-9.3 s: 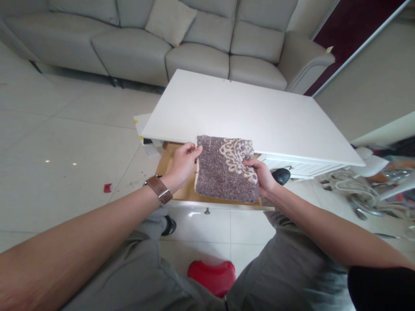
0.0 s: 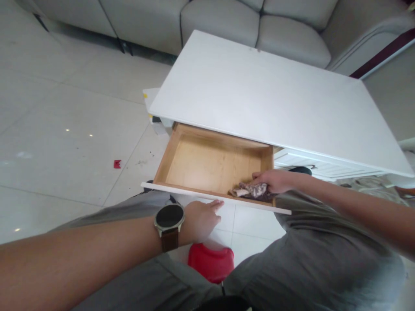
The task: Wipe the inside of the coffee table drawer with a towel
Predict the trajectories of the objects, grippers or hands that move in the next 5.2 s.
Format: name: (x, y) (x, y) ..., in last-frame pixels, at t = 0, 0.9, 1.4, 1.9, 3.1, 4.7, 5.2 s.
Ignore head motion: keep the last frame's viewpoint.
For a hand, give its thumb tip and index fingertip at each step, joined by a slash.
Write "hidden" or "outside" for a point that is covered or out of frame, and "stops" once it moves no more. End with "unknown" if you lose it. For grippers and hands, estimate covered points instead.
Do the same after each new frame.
brown patterned towel: (251, 189) (212, 164) (232, 177) (255, 191) (213, 166) (203, 150) (252, 167)
left hand: (210, 229)/(216, 223) (213, 227)/(219, 224) (212, 229)/(219, 225) (215, 228)/(220, 224) (219, 224)/(220, 223) (220, 224)/(220, 222) unknown
right hand: (267, 188)/(249, 189) (228, 166)/(215, 165) unknown

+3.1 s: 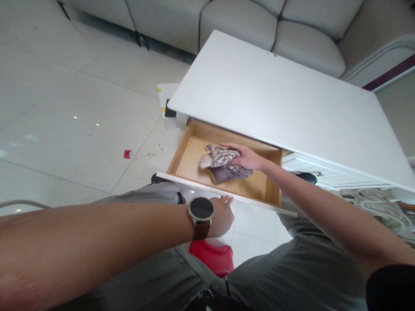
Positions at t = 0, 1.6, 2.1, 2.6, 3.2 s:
brown patterned towel: (223, 163) (212, 148) (259, 168) (259, 176) (228, 159)
wooden drawer with white front: (225, 168) (226, 161) (229, 158) (231, 155) (234, 153)
right hand: (228, 163)/(218, 149) (214, 164)/(212, 150) (256, 166)/(250, 160) (267, 186)/(259, 170) (234, 169)/(231, 155)

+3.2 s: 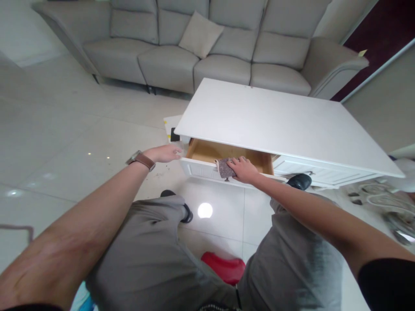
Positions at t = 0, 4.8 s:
brown patterned towel: (226, 168) (231, 160)
left hand: (182, 157)/(182, 154) (196, 161)/(193, 150)
right hand: (232, 176)/(228, 164) (233, 168)/(235, 156)

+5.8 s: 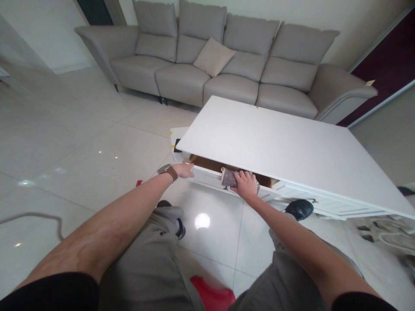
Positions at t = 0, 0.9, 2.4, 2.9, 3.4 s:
brown patterned towel: (230, 178) (216, 172) hidden (240, 193) (268, 198)
left hand: (196, 178)/(195, 165) (184, 163)/(184, 160) (189, 161)/(190, 161) (191, 164)/(192, 164) (193, 166)/(194, 165)
right hand: (232, 186)/(235, 175) (220, 179)/(220, 169) unknown

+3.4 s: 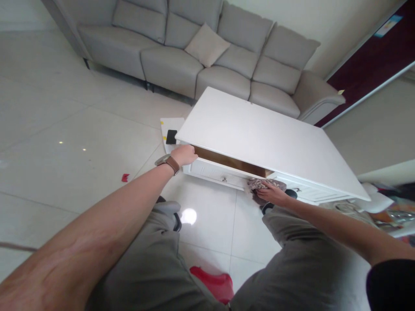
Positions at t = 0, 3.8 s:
left hand: (194, 157)/(194, 156) (198, 169)/(200, 169)

